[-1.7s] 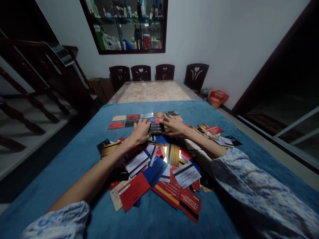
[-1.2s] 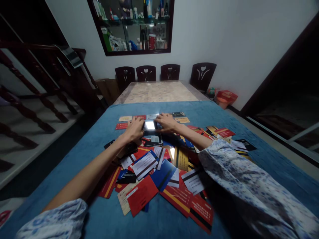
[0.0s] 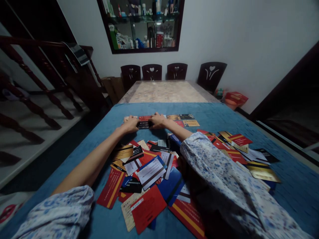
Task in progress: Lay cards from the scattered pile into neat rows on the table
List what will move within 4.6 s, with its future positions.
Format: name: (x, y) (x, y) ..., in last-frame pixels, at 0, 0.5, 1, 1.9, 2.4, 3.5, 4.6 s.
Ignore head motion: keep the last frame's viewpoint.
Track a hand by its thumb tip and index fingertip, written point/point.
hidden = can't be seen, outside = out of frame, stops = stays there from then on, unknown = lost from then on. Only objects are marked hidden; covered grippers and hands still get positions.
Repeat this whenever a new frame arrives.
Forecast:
left hand: (136, 130)/(141, 125) (137, 129)/(140, 126) (136, 130)/(142, 125) (139, 133)/(142, 131) (143, 142)/(147, 140) (144, 162)/(149, 161) (148, 184)/(150, 181)
right hand: (151, 129)/(150, 124) (151, 128)/(150, 125) (152, 128)/(150, 125) (156, 130)/(152, 128) (158, 136)/(155, 135) (158, 163)/(154, 159) (161, 179)/(157, 174)

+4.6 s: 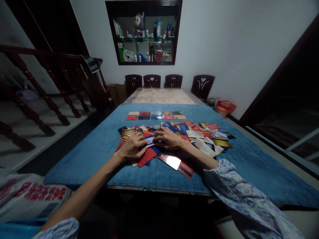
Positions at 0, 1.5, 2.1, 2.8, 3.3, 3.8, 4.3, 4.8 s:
white card with magnetic stripe: (150, 141) (148, 136) (149, 137) (151, 134) (153, 129) (154, 125) (156, 122) (156, 119)
left hand: (146, 146)/(147, 146) (142, 141)/(147, 131) (144, 142)/(147, 133) (147, 139)/(149, 132) (148, 133)/(151, 127) (150, 129)/(153, 123) (152, 125)/(154, 120) (152, 122)/(153, 118)
right hand: (154, 144)/(152, 143) (155, 141)/(149, 131) (154, 142)/(151, 132) (156, 139)/(154, 130) (158, 133)/(156, 126) (160, 129)/(157, 122) (161, 125)/(159, 120) (161, 123)/(159, 117)

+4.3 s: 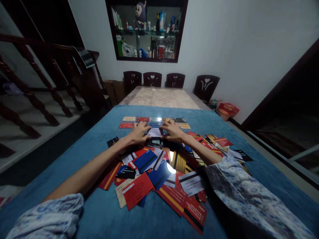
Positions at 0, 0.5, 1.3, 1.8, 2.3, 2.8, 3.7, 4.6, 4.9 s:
white card with magnetic stripe: (155, 132) (155, 128) (155, 121) stops
left hand: (150, 137)/(153, 130) (150, 132)/(152, 127) (151, 125)/(153, 122) (152, 123)/(153, 121) (152, 122)/(152, 121) (152, 122)/(152, 122) (151, 121)/(153, 121) (150, 135)/(155, 132) (146, 141)/(152, 138)
right hand: (161, 138)/(158, 130) (161, 133)/(158, 126) (161, 126)/(159, 122) (161, 123)/(159, 120) (161, 122)/(159, 120) (161, 123)/(160, 121) (161, 121)/(160, 120) (165, 131)/(161, 129) (162, 137)/(157, 135)

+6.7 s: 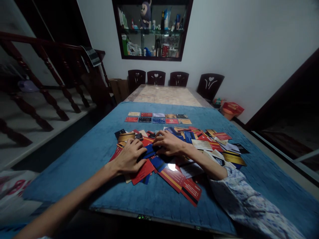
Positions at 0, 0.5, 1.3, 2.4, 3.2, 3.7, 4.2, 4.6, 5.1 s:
blue card with white text: (149, 151) (150, 148) (149, 141) (150, 140) (153, 136) (155, 132) (158, 126) (159, 123) (159, 119)
left hand: (144, 159)/(148, 153) (143, 150)/(146, 152) (139, 142)/(147, 138) (142, 143)/(147, 135) (146, 142)/(149, 133) (149, 137)/(152, 130) (152, 132)/(155, 125) (153, 128)/(156, 122) (154, 125)/(157, 120)
right hand: (157, 154)/(152, 149) (155, 147)/(154, 146) (158, 140)/(152, 136) (158, 145)/(151, 133) (159, 142)/(156, 131) (161, 139)/(159, 130) (164, 133)/(162, 126) (164, 129)/(163, 123) (164, 126)/(163, 122)

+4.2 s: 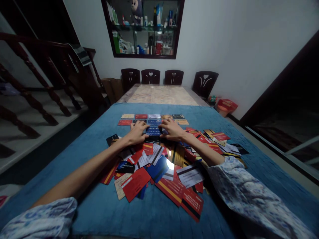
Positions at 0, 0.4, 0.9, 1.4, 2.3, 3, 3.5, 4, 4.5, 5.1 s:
blue card with white text: (154, 131) (155, 125) (155, 121) (155, 120) (154, 119) (155, 119) stops
left hand: (147, 136)/(151, 128) (148, 131)/(152, 125) (150, 128)/(152, 122) (149, 126)/(152, 121) (149, 126)/(151, 122) (149, 125)/(152, 124) (149, 126)/(153, 125) (153, 127)/(159, 127) (158, 133)/(169, 134) (155, 135)/(164, 134)
right hand: (160, 136)/(158, 129) (160, 132)/(159, 126) (160, 129)/(160, 124) (161, 126)/(159, 122) (161, 125)/(158, 122) (161, 125)/(158, 122) (169, 125)/(166, 123) (172, 128)/(169, 127) (172, 131)/(169, 131) (169, 134)/(166, 132)

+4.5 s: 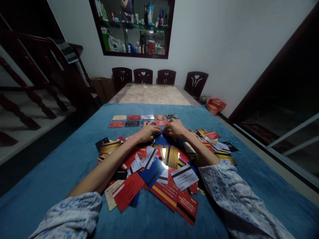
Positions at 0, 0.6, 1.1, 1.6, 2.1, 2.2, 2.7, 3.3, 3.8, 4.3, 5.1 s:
dark blue card with magnetic stripe: (160, 138) (159, 136) (157, 134) (156, 134) (155, 133) (155, 133) (157, 130) (156, 129) (157, 126) (158, 124) (154, 124)
left hand: (152, 135)/(162, 135) (149, 137)/(157, 135) (148, 135)/(152, 136) (147, 135)/(153, 134) (150, 135)/(151, 136) (151, 135)/(151, 136) (149, 128)/(151, 131) (147, 128)/(152, 127) (149, 127)/(153, 126) (150, 125)/(153, 122) (150, 125)/(152, 124)
right hand: (166, 133)/(163, 133) (163, 135)/(159, 133) (159, 137)/(159, 133) (158, 137)/(157, 133) (156, 135)/(157, 132) (156, 135)/(157, 132) (163, 130)/(160, 130) (164, 131)/(161, 132) (161, 127)/(160, 127) (162, 126)/(160, 125) (159, 123)/(157, 123)

